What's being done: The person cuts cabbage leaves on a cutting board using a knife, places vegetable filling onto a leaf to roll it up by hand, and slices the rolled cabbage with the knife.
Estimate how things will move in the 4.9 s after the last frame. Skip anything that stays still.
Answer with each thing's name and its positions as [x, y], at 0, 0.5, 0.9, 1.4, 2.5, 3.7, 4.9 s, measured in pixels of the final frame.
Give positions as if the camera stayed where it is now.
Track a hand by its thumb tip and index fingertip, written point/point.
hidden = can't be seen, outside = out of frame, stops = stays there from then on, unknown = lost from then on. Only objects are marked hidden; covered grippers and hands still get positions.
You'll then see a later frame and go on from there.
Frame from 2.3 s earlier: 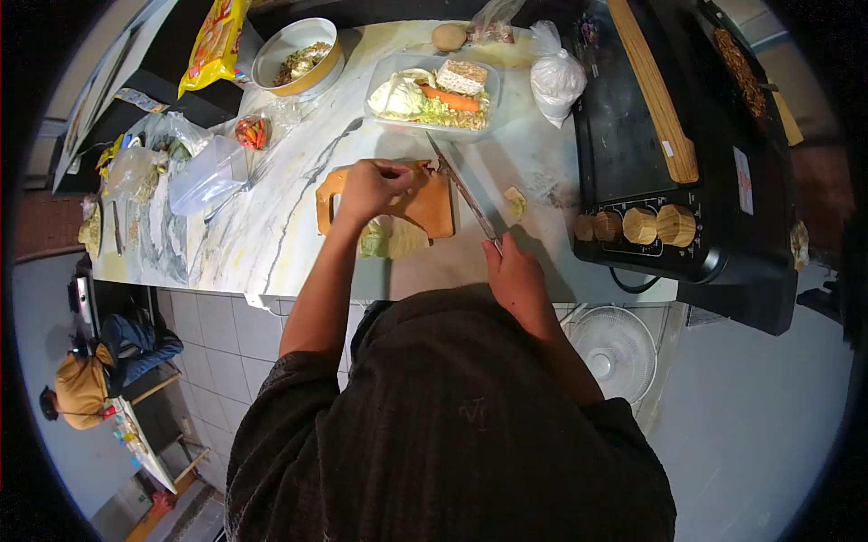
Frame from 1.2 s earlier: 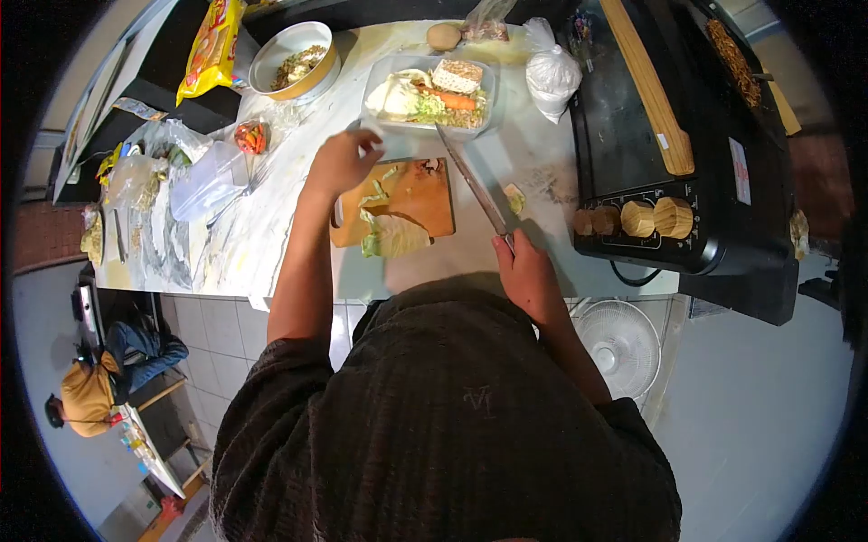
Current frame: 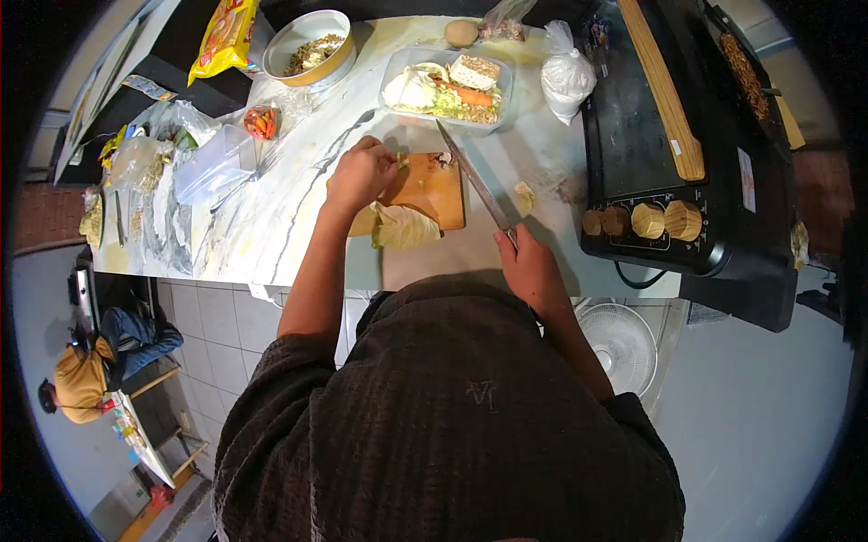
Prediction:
long kitchen knife: [480, 188] [480, 190] [475, 197] [453, 194] [460, 200] [447, 201] [450, 202]
bunch of cabbage strips: [396, 167] [395, 169] [414, 174] [417, 177] [418, 175] [416, 177] hidden
left hand: [392, 167]/[387, 163] [396, 172]/[394, 160] [415, 173]/[414, 163] [414, 180]/[417, 170] [414, 182]/[414, 172] [414, 182]/[412, 174] [408, 187]/[408, 177]
right hand: [501, 235]/[515, 246] [498, 236]/[512, 246] [493, 238]/[508, 249] [472, 229]/[486, 238] [481, 239]/[496, 245] [470, 236]/[486, 241] [473, 236]/[488, 241]

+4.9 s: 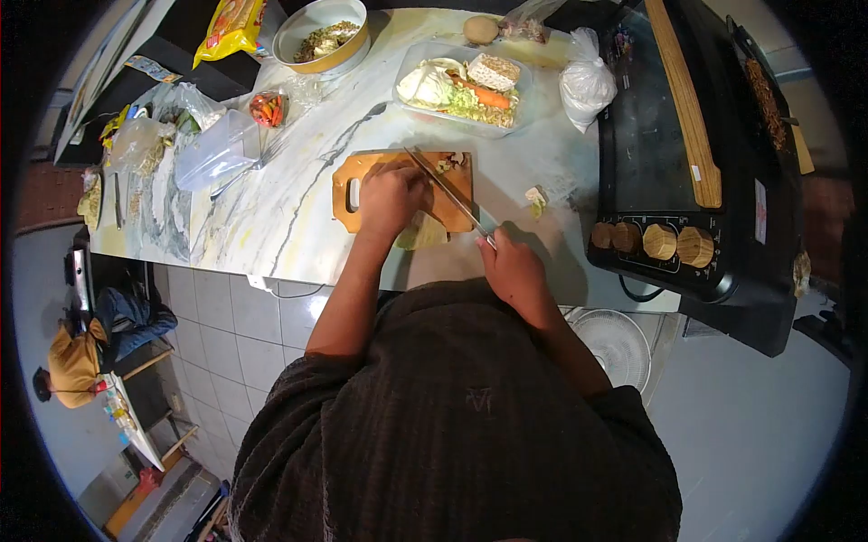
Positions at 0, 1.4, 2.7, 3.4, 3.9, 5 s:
long kitchen knife: [460, 205] [460, 207] [479, 204] [497, 208] [507, 222] [517, 223]
left hand: [418, 186]/[418, 175] [417, 187]/[415, 179] [417, 184]/[417, 172] [442, 181]/[441, 172] [429, 182]/[427, 177] [428, 185]/[417, 176]
right hand: [482, 241]/[496, 247] [485, 240]/[502, 244] [498, 234]/[513, 238] [516, 248]/[531, 258] [522, 266]/[534, 273] [533, 267]/[543, 275]

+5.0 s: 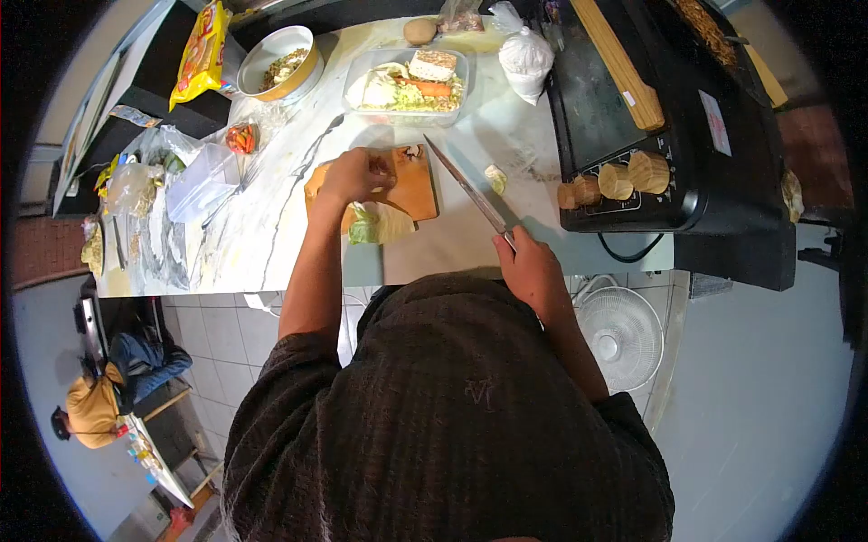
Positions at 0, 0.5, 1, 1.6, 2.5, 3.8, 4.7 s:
long kitchen knife: [475, 198] [479, 191] [482, 186] [438, 198] [378, 175] [391, 179] [395, 177]
large pale cabbage leaf: [380, 224] [380, 224] [380, 224] [353, 183] [306, 211] [360, 195] [370, 197]
bunch of cabbage strips: hidden [390, 149] [375, 109] hidden hidden hidden hidden
left hand: [389, 181]/[378, 174] [393, 147]/[390, 147] [373, 124]/[366, 119] [346, 180]/[343, 180] [313, 202]/[318, 194] [358, 201]/[358, 189] [368, 203]/[368, 197]
right hand: [497, 238]/[511, 245] [500, 228]/[517, 238] [501, 223]/[516, 231] [461, 234]/[482, 240] [393, 203]/[406, 184] [393, 199]/[389, 182] [388, 204]/[398, 188]

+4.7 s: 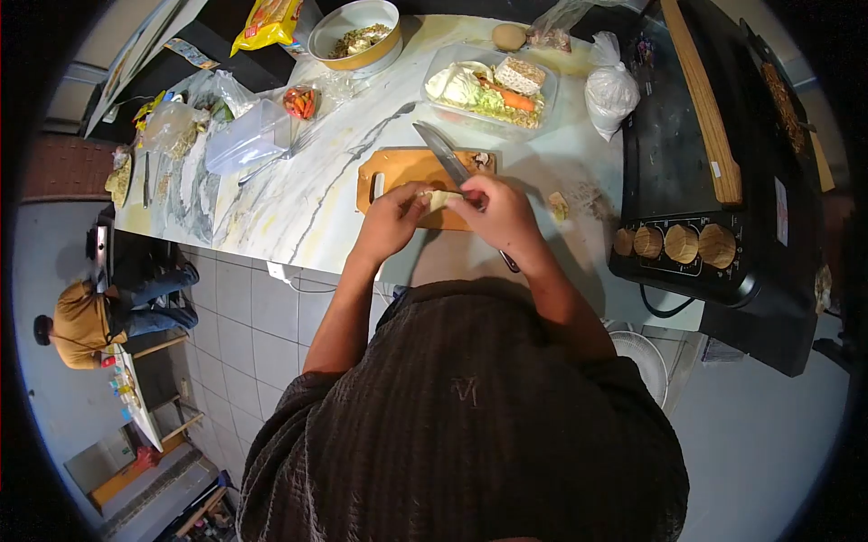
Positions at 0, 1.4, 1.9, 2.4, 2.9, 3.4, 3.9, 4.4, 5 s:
long kitchen knife: [464, 183] [481, 191] [476, 192] [465, 205] [471, 208] [472, 205] [463, 206] stops
left hand: [428, 203]/[428, 196] [441, 207]/[445, 197] [451, 219]/[453, 208] [444, 218]/[449, 204] [448, 216]/[451, 203] [441, 220]/[449, 204] [442, 221]/[449, 204] [446, 218]/[449, 204] [450, 218]/[453, 203]
right hand: [451, 209]/[463, 195] [502, 232]/[509, 232] [499, 236]/[508, 236] [491, 243]/[498, 255] [490, 242]/[498, 252] [497, 240]/[499, 256] [490, 242]/[495, 259] [489, 244]/[494, 259] [483, 240]/[492, 250]

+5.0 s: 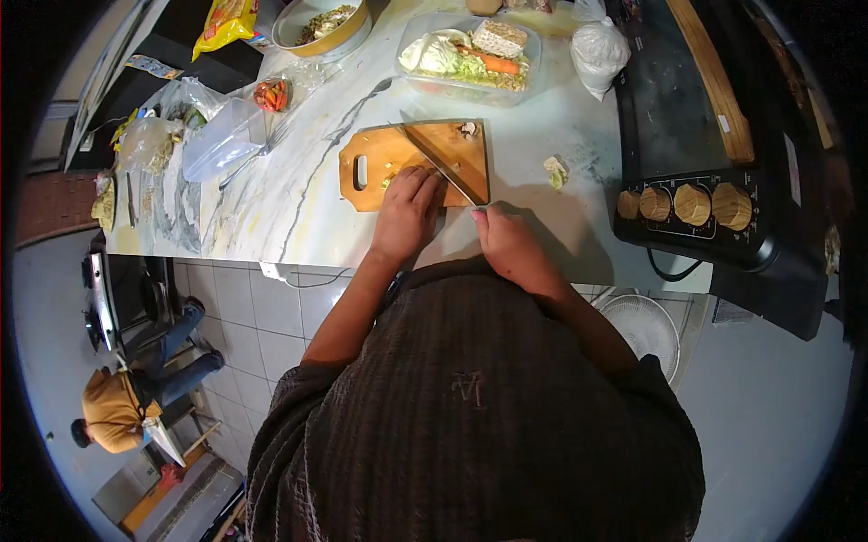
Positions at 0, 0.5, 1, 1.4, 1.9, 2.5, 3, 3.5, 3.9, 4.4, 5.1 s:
left hand: [440, 194]/[441, 179] [428, 202]/[442, 178] [434, 201]/[437, 185] [438, 198]/[436, 186] [437, 193]/[436, 181] [432, 194]/[433, 182] [434, 192]/[431, 180] [433, 196]/[432, 183] [428, 198]/[433, 183] [426, 196]/[425, 182] [428, 197]/[425, 186]

